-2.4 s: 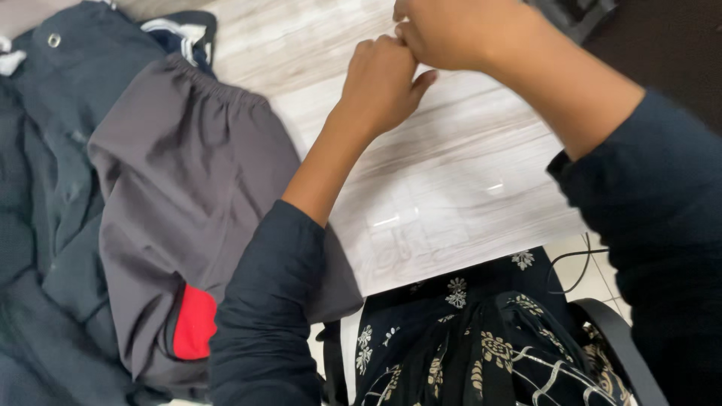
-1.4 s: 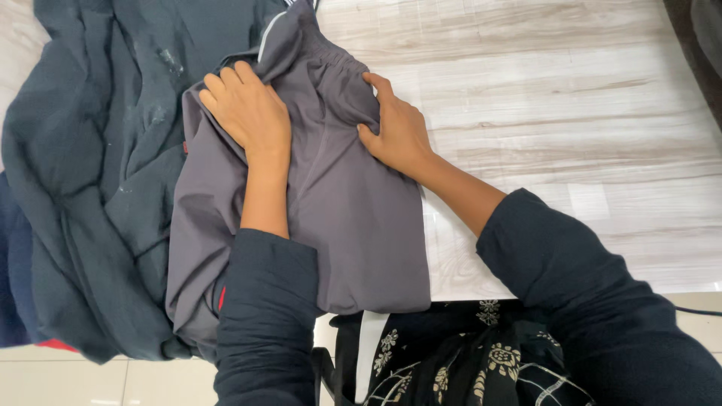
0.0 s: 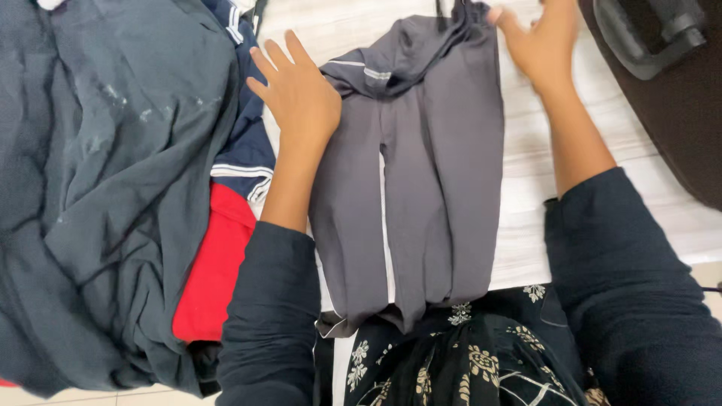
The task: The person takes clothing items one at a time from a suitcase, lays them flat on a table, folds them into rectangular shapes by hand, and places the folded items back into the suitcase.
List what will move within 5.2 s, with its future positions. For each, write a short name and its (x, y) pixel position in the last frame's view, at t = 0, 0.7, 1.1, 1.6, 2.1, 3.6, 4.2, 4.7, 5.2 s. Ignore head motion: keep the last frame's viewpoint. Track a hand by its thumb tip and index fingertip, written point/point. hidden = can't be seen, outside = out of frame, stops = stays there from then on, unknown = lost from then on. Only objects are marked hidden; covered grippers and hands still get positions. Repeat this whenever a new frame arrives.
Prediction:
gray track pants with white piping: (408, 158) (398, 132) (389, 144) (435, 125) (437, 184) (430, 165) (442, 151) (397, 167) (380, 169)
left hand: (317, 71)/(289, 33) (292, 46)/(275, 26) (363, 106)/(366, 78) (388, 105)/(370, 61) (347, 79)/(329, 103) (428, 115)/(419, 63) (389, 83)/(374, 52) (332, 48)/(313, 23) (315, 81)/(332, 45)

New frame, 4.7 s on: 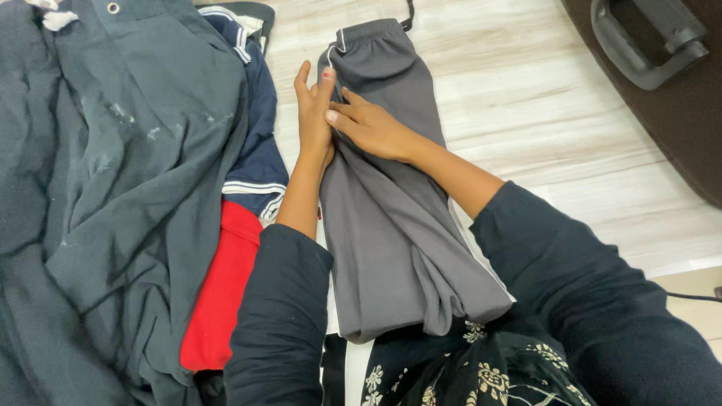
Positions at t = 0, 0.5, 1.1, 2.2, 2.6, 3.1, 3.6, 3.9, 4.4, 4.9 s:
gray track pants with white piping: (389, 192) (375, 193) (376, 174) (387, 178) (385, 175) (382, 173) (369, 172) (368, 171) (362, 170) (360, 167)
left hand: (327, 84)/(309, 62) (310, 113)/(327, 81) (361, 101)/(370, 76) (351, 89)/(361, 84) (321, 73)/(334, 72) (316, 93)/(324, 93) (303, 100)/(294, 87) (294, 105)/(311, 79) (321, 110)/(324, 91) (297, 115)/(323, 88)
right hand: (330, 115)/(324, 111) (383, 158)/(385, 110) (407, 143)/(401, 118) (416, 90)/(418, 84) (393, 140)/(408, 136) (344, 164)/(331, 150) (420, 90)/(423, 67) (417, 113)/(414, 81) (407, 121)/(414, 122) (399, 125)/(395, 108)

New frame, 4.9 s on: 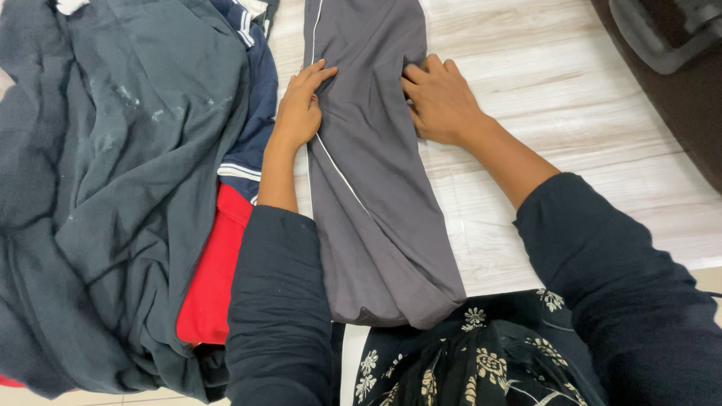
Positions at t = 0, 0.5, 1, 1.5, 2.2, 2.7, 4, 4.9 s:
gray track pants with white piping: (372, 152) (412, 147) (417, 154) (421, 153) (421, 158) (408, 156) (391, 141) (423, 124)
left hand: (308, 101)/(333, 71) (319, 100)/(340, 63) (368, 136)/(374, 97) (363, 74)/(354, 82) (343, 77)/(351, 64) (354, 83)/(356, 63) (340, 80)/(345, 52) (391, 103)/(390, 76)
right hand: (412, 107)/(408, 89) (497, 48)/(476, 39) (456, 122)/(446, 88) (455, 71)/(455, 64) (453, 78)/(456, 48) (447, 96)/(443, 62) (392, 340)/(346, 311) (420, 111)/(410, 66)

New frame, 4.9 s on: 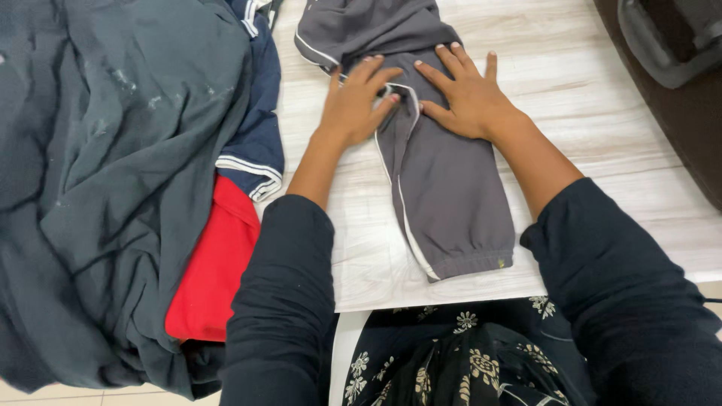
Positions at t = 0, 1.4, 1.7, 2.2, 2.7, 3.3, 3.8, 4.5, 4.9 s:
gray track pants with white piping: (429, 124) (420, 96) (409, 100) (409, 140) (412, 175) (417, 122) (420, 127) (413, 113) (419, 110)
left hand: (399, 100)/(399, 73) (479, 157)/(484, 144) (477, 141)/(482, 141) (390, 91)/(406, 79) (422, 160)/(458, 127) (375, 15)/(385, 32) (379, 50)/(374, 30) (357, 59)/(360, 25) (327, 120)/(365, 69)
right hand: (427, 110)/(420, 65) (475, 86)/(463, 63) (475, 96)/(444, 58) (459, 134)/(447, 118) (450, 135)/(442, 127) (466, 41)/(453, 63) (461, 102)/(474, 103) (432, 92)/(431, 59) (506, 64)/(473, 55)

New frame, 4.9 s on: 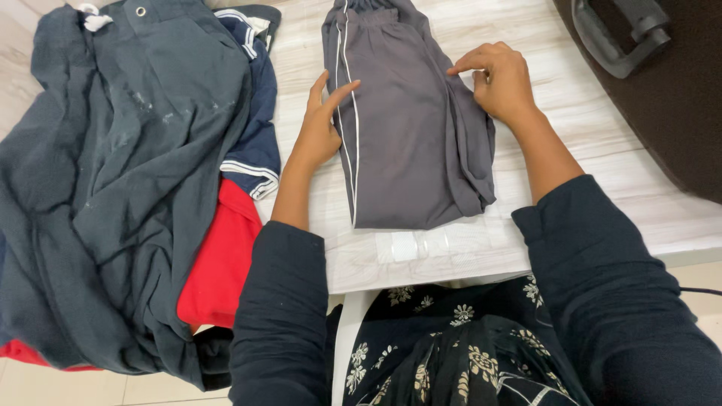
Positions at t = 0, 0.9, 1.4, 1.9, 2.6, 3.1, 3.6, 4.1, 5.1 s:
gray track pants with white piping: (406, 118) (385, 117) (385, 116) (389, 123) (391, 128) (396, 122) (400, 117) (398, 124) (407, 115)
left hand: (325, 132)/(357, 85) (313, 130)/(308, 139) (355, 185)/(324, 172) (352, 224)/(335, 196) (364, 180)/(353, 145) (323, 161)/(328, 125) (341, 189)/(349, 130) (335, 177)/(362, 163) (341, 153)/(333, 100)
right hand: (480, 74)/(450, 68) (437, 183)/(468, 170) (437, 177)/(435, 158) (443, 173)/(452, 172) (435, 195)/(435, 180) (482, 146)/(467, 134) (481, 168)/(463, 104) (479, 152)/(445, 144) (473, 131)/(464, 86)

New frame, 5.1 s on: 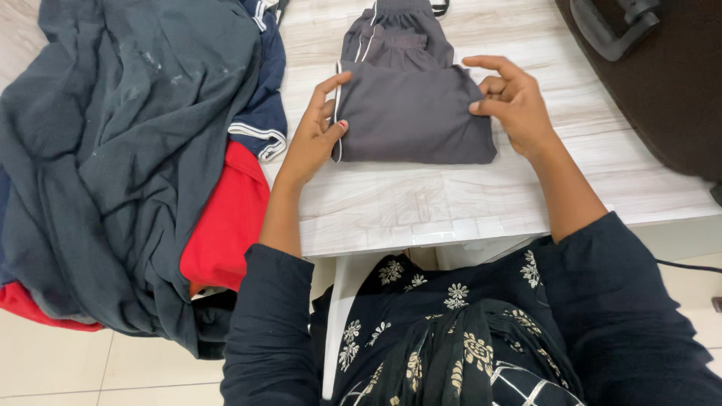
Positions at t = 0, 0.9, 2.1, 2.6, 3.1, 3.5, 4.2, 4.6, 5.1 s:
gray track pants with white piping: (408, 96) (407, 95) (408, 94) (403, 92) (427, 104) (433, 66) (417, 63) (401, 64) (408, 57)
left hand: (345, 129)/(341, 77) (335, 142)/(327, 127) (329, 159)/(325, 153) (332, 119)/(341, 58) (358, 130)/(381, 86) (370, 83)/(354, 110) (397, 111)/(390, 68) (381, 123)/(371, 62) (367, 115)/(372, 64)
right hand: (468, 113)/(462, 72) (451, 157)/(444, 122) (454, 153)/(452, 124) (480, 100)/(464, 64) (466, 97)/(438, 93) (470, 71)/(490, 90) (448, 111)/(438, 91) (467, 88)/(481, 80) (473, 73)/(478, 63)

